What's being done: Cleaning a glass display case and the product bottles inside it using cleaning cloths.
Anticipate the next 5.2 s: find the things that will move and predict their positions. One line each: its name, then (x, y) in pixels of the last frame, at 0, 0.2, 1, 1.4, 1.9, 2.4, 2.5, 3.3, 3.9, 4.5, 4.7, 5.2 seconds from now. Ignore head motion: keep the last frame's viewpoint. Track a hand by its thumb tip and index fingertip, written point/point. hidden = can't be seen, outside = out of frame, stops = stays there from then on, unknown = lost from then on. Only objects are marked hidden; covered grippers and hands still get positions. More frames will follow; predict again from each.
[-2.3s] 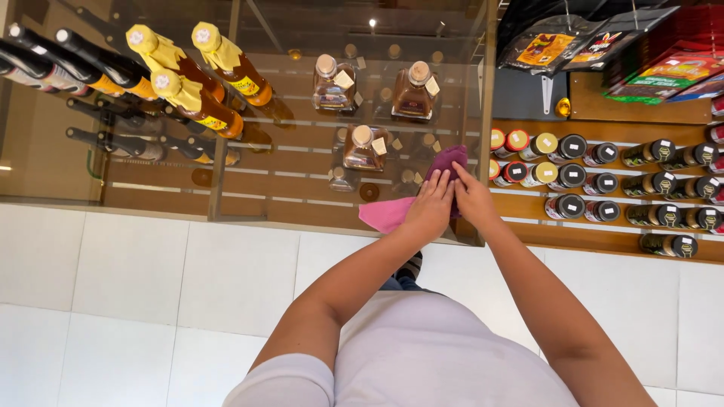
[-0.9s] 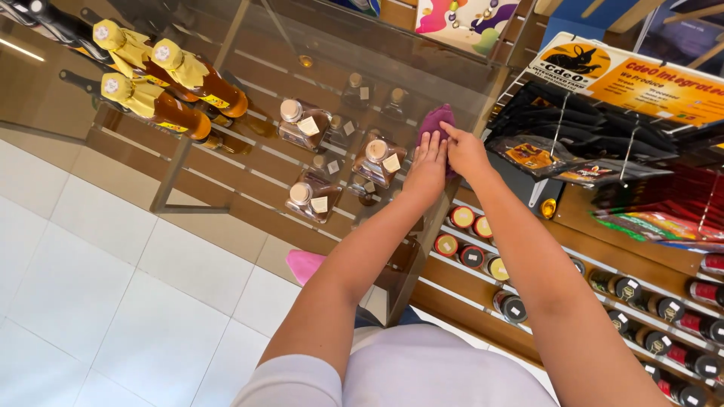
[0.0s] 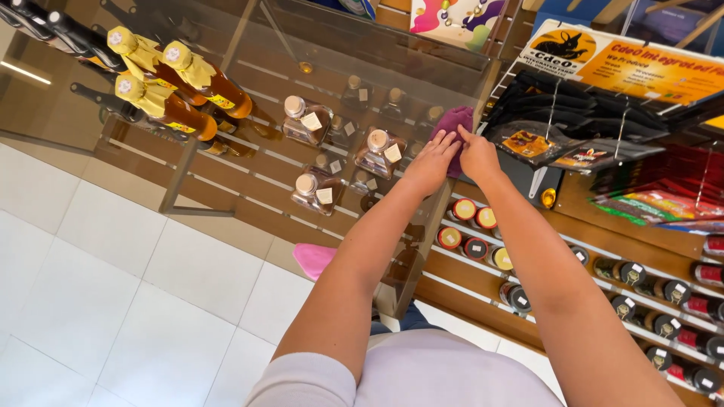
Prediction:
purple cloth: (454, 130) (448, 158) (432, 230) (426, 232) (431, 184) (424, 117) (422, 109) (442, 71) (476, 99) (455, 174) (442, 201) (416, 240)
left hand: (443, 160)/(457, 141) (432, 189)/(450, 168) (419, 261)/(430, 242) (414, 263)/(423, 238) (426, 216)/(428, 191) (438, 150)/(426, 126) (438, 145)/(424, 121) (444, 104)/(442, 77) (467, 133)/(475, 108) (449, 207)/(453, 181) (436, 233)/(440, 208) (405, 270)/(413, 245)
right hand: (466, 143)/(458, 125) (459, 172)/(452, 154) (436, 250)/(437, 223) (427, 262)/(430, 237) (433, 213)/(437, 187) (440, 143)/(430, 118) (440, 138)/(428, 112) (457, 103)/(447, 75) (485, 132)/(479, 105) (466, 209)/(461, 180) (448, 237)/(448, 208) (422, 272)/(421, 245)

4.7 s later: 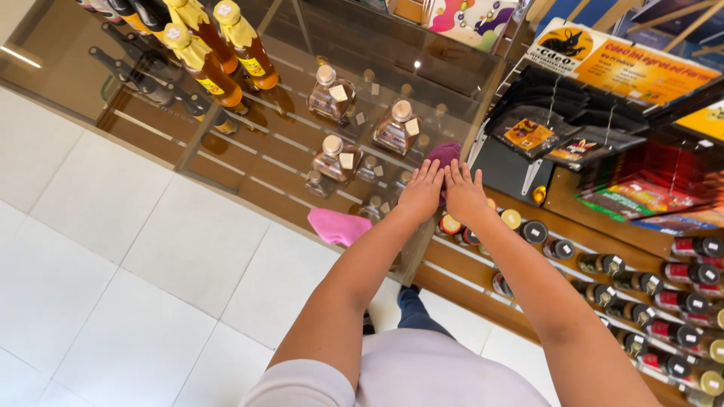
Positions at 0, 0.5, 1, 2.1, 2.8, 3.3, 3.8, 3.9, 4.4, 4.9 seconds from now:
purple cloth: (443, 159) (419, 193) (398, 189) (395, 181) (376, 122) (402, 136) (405, 104) (397, 98) (418, 75) (440, 50)
square glass bottle with cork and tag: (397, 128) (397, 128) (397, 128) (409, 127) (462, 118) (484, 112) stops
left hand: (436, 189)/(441, 166) (407, 222)/(416, 199) (391, 212)/(392, 188) (411, 204)/(407, 174) (395, 137)/(379, 113) (408, 154)/(407, 128) (410, 124)/(412, 98) (408, 115)/(404, 87) (430, 99)/(430, 67) (447, 73)/(447, 42)
right hand: (447, 194)/(448, 167) (423, 224)/(423, 199) (418, 191)/(422, 166) (403, 150)/(427, 109) (445, 140)/(475, 112) (466, 135)/(495, 105) (478, 135)/(503, 108) (479, 135)/(504, 108) (479, 134)/(505, 109) (474, 136)/(503, 105)

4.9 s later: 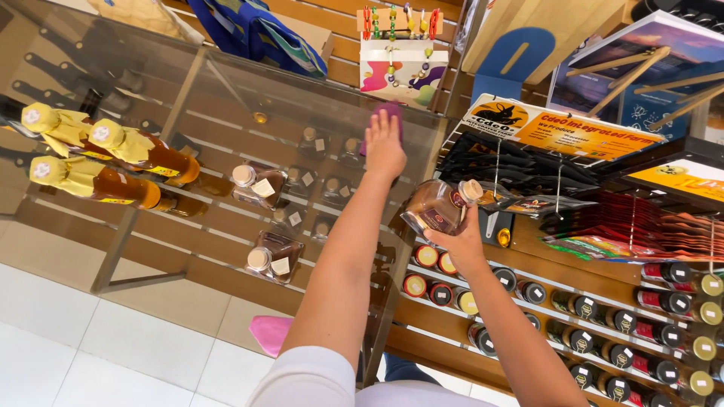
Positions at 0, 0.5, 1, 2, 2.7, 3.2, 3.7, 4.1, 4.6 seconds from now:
purple cloth: (386, 122) (396, 200) (374, 296) (360, 316) stops
square glass bottle with cork and tag: (441, 207) (436, 217) (400, 231) (346, 218) (347, 213) (346, 214) (344, 214) stops
left hand: (396, 147)/(391, 115) (394, 214)/(407, 201) (352, 317)/(378, 307) (335, 201)/(344, 202) (338, 198)/(345, 201) (338, 200)/(345, 203) (337, 198)/(344, 201) (322, 204)/(340, 203) (321, 201)/(336, 203)
right hand: (428, 234)/(455, 194) (425, 241)/(449, 203) (390, 255)/(414, 217) (333, 247)/(361, 198) (333, 242)/(358, 195) (336, 241)/(353, 195) stops

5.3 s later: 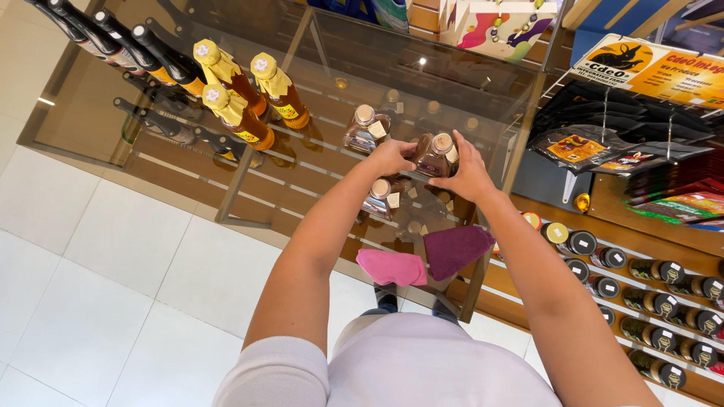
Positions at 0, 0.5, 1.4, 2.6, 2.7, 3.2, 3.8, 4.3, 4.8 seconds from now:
purple cloth: (456, 249) (456, 249) (458, 252) (489, 197) (495, 218) (446, 283) (436, 272) stops
pink cloth: (391, 267) (391, 267) (391, 267) (391, 267) (391, 267) (391, 267) (319, 222) (328, 217) (340, 209)
left hand: (413, 170)/(418, 142) (410, 167)/(415, 144) (438, 259)/(448, 246) (471, 214)/(479, 186) (471, 229)/(485, 206) (427, 275)/(435, 265) (335, 228)/(340, 213) (337, 233)/(341, 213) (362, 221)/(345, 197)
right hand: (432, 183)/(456, 129) (435, 181)/(460, 135) (482, 236)/(481, 223) (502, 237)/(498, 221) (501, 238)/(497, 223) (451, 248)/(445, 235) (391, 225)/(422, 182) (377, 217)/(402, 171) (379, 221)/(411, 186)

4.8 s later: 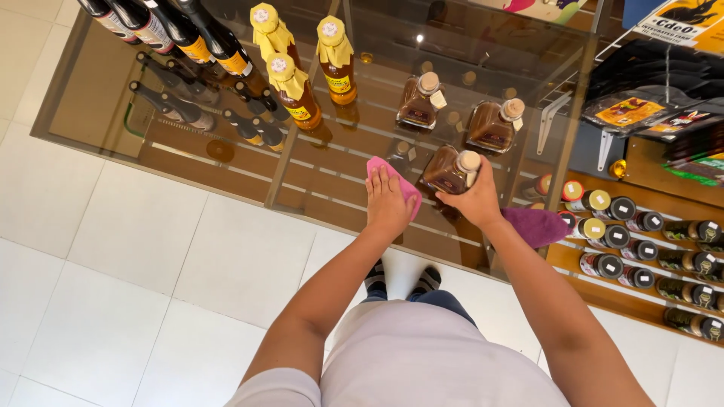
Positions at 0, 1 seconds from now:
pink cloth: (393, 187) (442, 167)
square glass bottle with cork and tag: (451, 171) (511, 182)
left hand: (414, 198)/(393, 175) (451, 189)/(452, 160)
right hand: (439, 195)/(471, 156) (482, 207)/(523, 167)

